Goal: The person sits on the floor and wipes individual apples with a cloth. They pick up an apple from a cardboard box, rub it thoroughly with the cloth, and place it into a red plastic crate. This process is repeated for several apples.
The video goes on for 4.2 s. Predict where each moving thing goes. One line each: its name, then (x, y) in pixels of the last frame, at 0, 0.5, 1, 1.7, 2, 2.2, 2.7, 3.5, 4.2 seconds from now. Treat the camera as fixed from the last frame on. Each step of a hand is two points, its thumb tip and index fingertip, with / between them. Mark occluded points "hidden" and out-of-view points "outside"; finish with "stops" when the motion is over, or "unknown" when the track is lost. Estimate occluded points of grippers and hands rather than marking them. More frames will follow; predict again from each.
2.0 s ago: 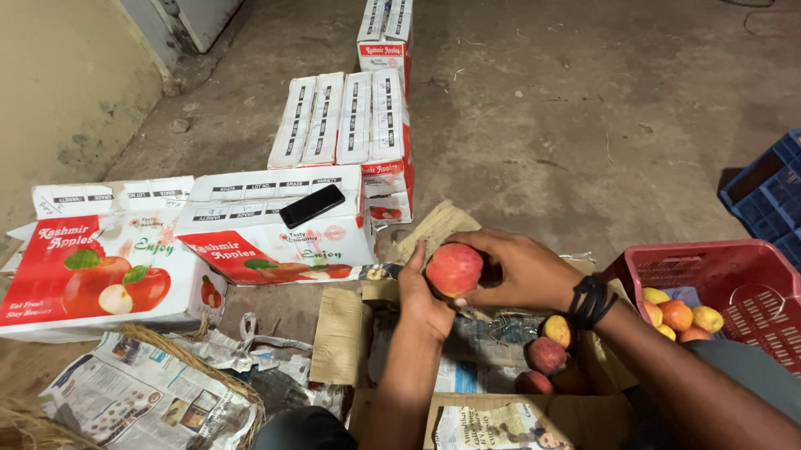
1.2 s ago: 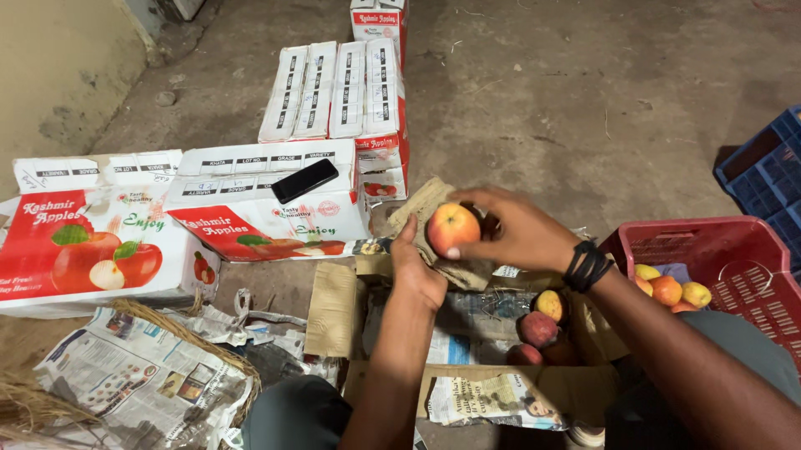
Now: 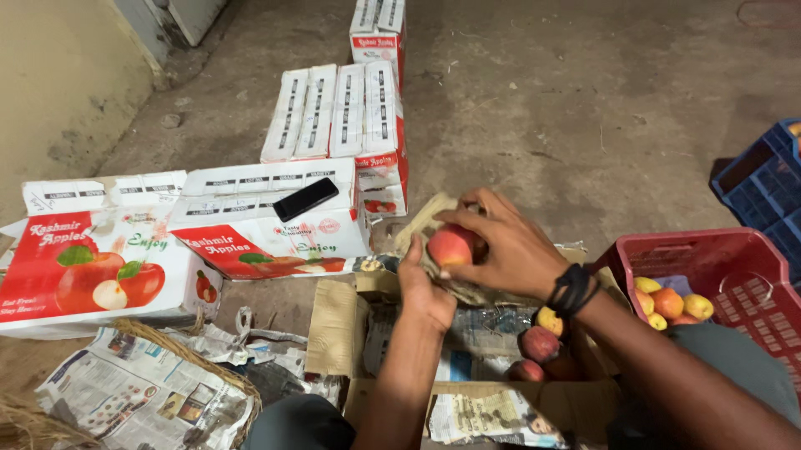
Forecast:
beige wiping cloth: (432, 244) (434, 227) (434, 255) (439, 261) (438, 263) (439, 254) (423, 244) (448, 295) (452, 296)
red and yellow apple: (453, 247) (450, 258) (452, 251) (462, 258) (461, 246) (450, 262) (445, 261) (453, 263) (450, 257)
left hand: (415, 233)/(442, 224) (413, 234)/(446, 229) (412, 243)/(442, 236) (416, 246)/(444, 238) (417, 246)/(445, 238) (412, 247)/(442, 241) (408, 250)/(440, 243) (423, 262)/(451, 252) (418, 262)/(444, 254)
right hand: (451, 270)/(445, 213) (456, 282)/(448, 222) (453, 280)/(444, 224) (465, 287)/(446, 232) (455, 265)/(456, 222) (451, 271)/(439, 228) (444, 286)/(442, 235) stops

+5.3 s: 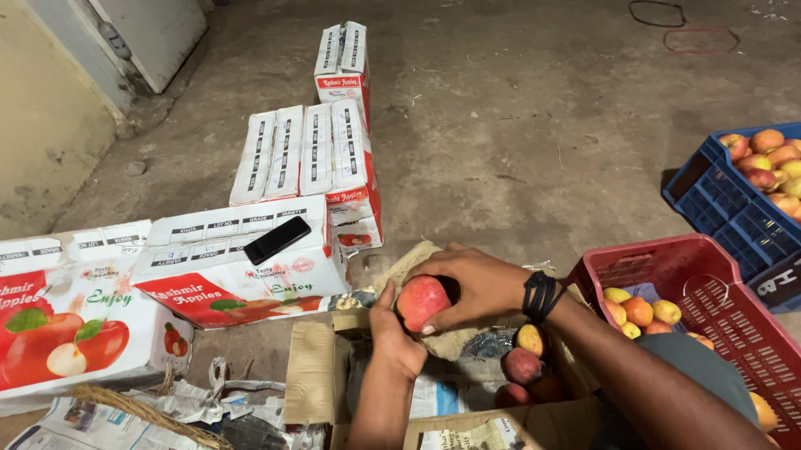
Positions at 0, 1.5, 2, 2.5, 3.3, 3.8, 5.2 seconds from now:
beige wiping cloth: (428, 294) (428, 308) (427, 301) (423, 283) (403, 283) (402, 281) (396, 273)
red and yellow apple: (423, 302) (431, 295) (439, 274) (691, 264) hidden hidden hidden
pinkish red and yellow apple: (521, 365) (521, 365) (521, 365) (521, 365) (521, 365) (521, 365) (502, 338)
left hand: (391, 280)/(423, 275) (396, 283)/(425, 274) (394, 284)/(423, 272) (376, 275)/(404, 260) (350, 275)/(377, 257) (349, 271)/(375, 256) (342, 267)/(367, 252)
right hand: (430, 328)/(412, 278) (430, 315)/(423, 273) (441, 298)/(431, 249) (683, 239)/(707, 225) (465, 400)/(459, 386) (425, 417)/(403, 400) (500, 339)/(497, 320)

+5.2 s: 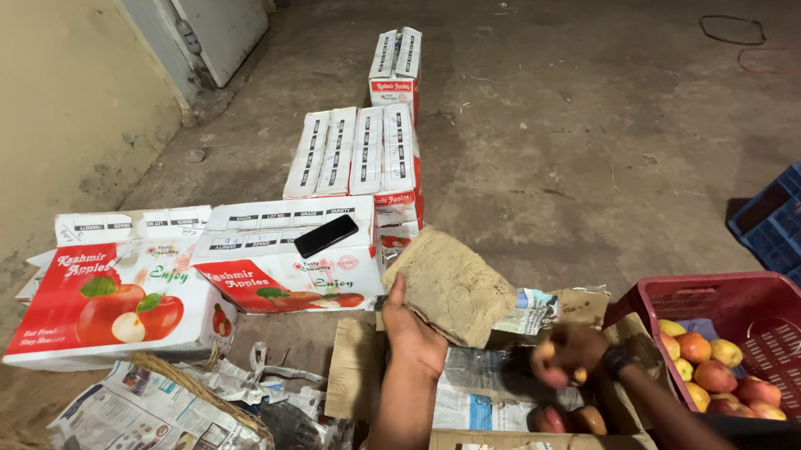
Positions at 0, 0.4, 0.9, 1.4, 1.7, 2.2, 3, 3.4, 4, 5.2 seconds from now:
beige wiping cloth: (451, 286) (447, 273) (451, 267) (451, 276) (477, 293) (467, 279) (469, 294) (467, 295) (462, 296) (459, 268)
pinkish red and yellow apple: (551, 364) (488, 283) (482, 275) (467, 286) (484, 287) (476, 288) (481, 292) (478, 287) (475, 293) (480, 276)
left hand: (398, 276)/(421, 262) (410, 272)/(434, 253) (429, 271)/(457, 255) (425, 275)/(459, 257) (434, 278)/(467, 262) (429, 273)/(461, 258) (434, 286)/(463, 270) (433, 288)/(462, 271) (431, 292)/(459, 275) (427, 272)/(456, 256)
right hand: (548, 364)/(545, 343) (480, 306)/(476, 236) (463, 305)/(493, 247) (474, 314)/(464, 254) (493, 296)/(475, 248) (485, 295)/(484, 250) (489, 307)/(483, 259) (477, 311)/(483, 256) (479, 317)/(485, 270) (487, 313)/(488, 243)

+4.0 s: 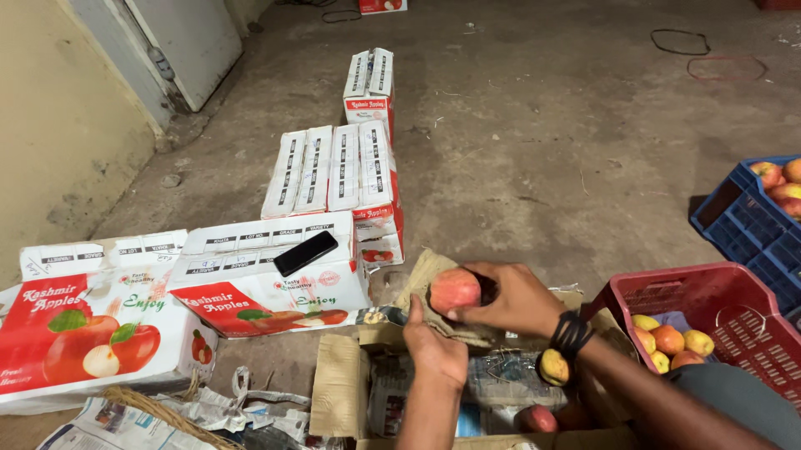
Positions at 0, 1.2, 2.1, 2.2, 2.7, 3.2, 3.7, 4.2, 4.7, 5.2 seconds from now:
beige wiping cloth: (444, 297) (439, 270) (457, 296) (458, 297) (448, 268) (450, 268) (459, 300) (458, 297) (459, 306) (454, 289)
pinkish red and yellow apple: (454, 291) (457, 271) (469, 269) (467, 279) (470, 307) (470, 312) (477, 274) (475, 288) (471, 295) (597, 244)
left hand: (414, 296)/(440, 279) (408, 275)/(436, 258) (423, 276)/(455, 266) (422, 277)/(456, 267) (415, 274)/(443, 267) (422, 276)/(456, 275) (427, 282)/(456, 274) (431, 288)/(458, 277) (432, 288)/(459, 279) (405, 286)/(429, 271)
right hand: (461, 314)/(463, 270) (466, 308)/(463, 242) (473, 310)/(464, 245) (473, 318)/(462, 248) (475, 334)/(455, 264) (480, 340)/(457, 274) (475, 311)/(472, 252) (470, 319)/(470, 258) (477, 319)/(463, 252) (599, 271)/(592, 223)

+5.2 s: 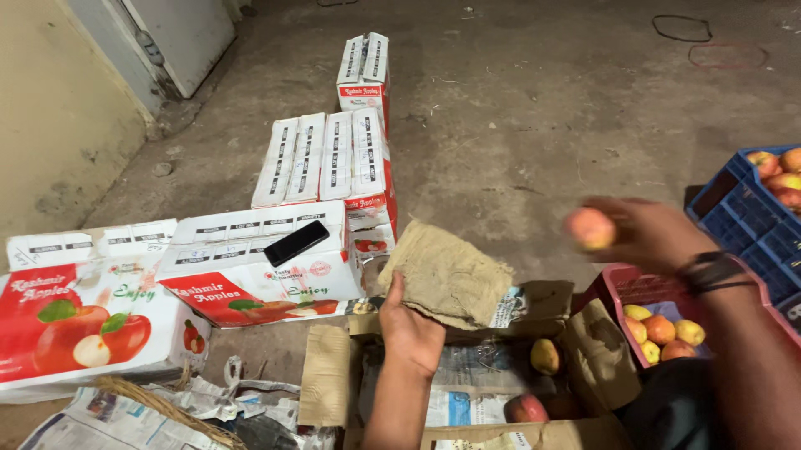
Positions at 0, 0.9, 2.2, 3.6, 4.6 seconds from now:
beige wiping cloth: (446, 275) (420, 282) (447, 263) stops
dark red and orange blemished apple: (526, 410) hidden (524, 258) (471, 264) (473, 247)
left hand: (396, 272)/(421, 257) (372, 277)/(393, 261) (406, 255)/(428, 240) (415, 268)/(446, 250) (418, 269)/(449, 247)
right hand: (592, 256)/(586, 206) (525, 421)/(509, 411) (523, 300)/(515, 214) (470, 300)/(461, 217) (465, 288)/(470, 209)

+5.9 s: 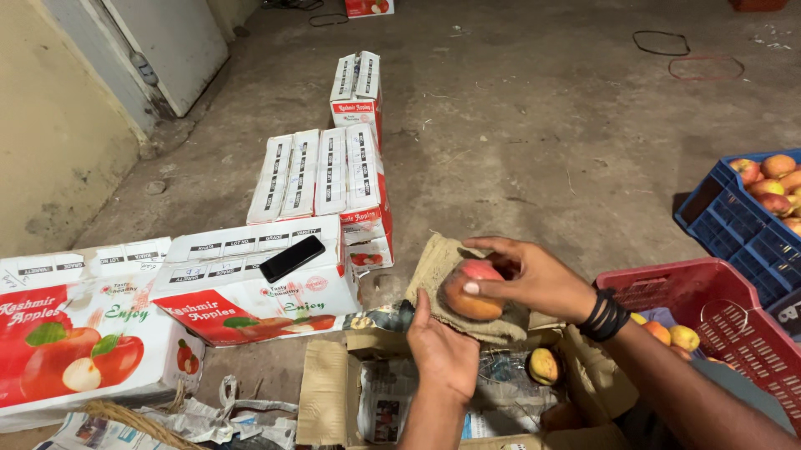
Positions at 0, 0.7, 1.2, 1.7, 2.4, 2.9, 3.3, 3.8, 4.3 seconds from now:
beige wiping cloth: (461, 290) (439, 277) (423, 273) (432, 278) (438, 284) (442, 284) stops
dark red and orange blemished apple: (474, 289) (456, 259) (449, 255) (453, 263) (454, 280) (463, 273) (463, 280) (457, 273) (463, 266)
left hand: (419, 289)/(448, 267) (401, 282)/(426, 259) (393, 284)/(416, 260) (398, 286)/(421, 264) (401, 288)/(424, 265) (404, 287)/(427, 264) (403, 286)/(425, 262) (407, 283)/(431, 262) (412, 285)/(438, 261)
right hand: (470, 294)/(463, 244) (459, 290)/(466, 216) (447, 284)/(459, 217) (451, 293)/(456, 227) (453, 306)/(452, 236) (461, 300)/(455, 238) (460, 304)/(453, 246) (461, 299)/(458, 242) (457, 294)/(466, 231)

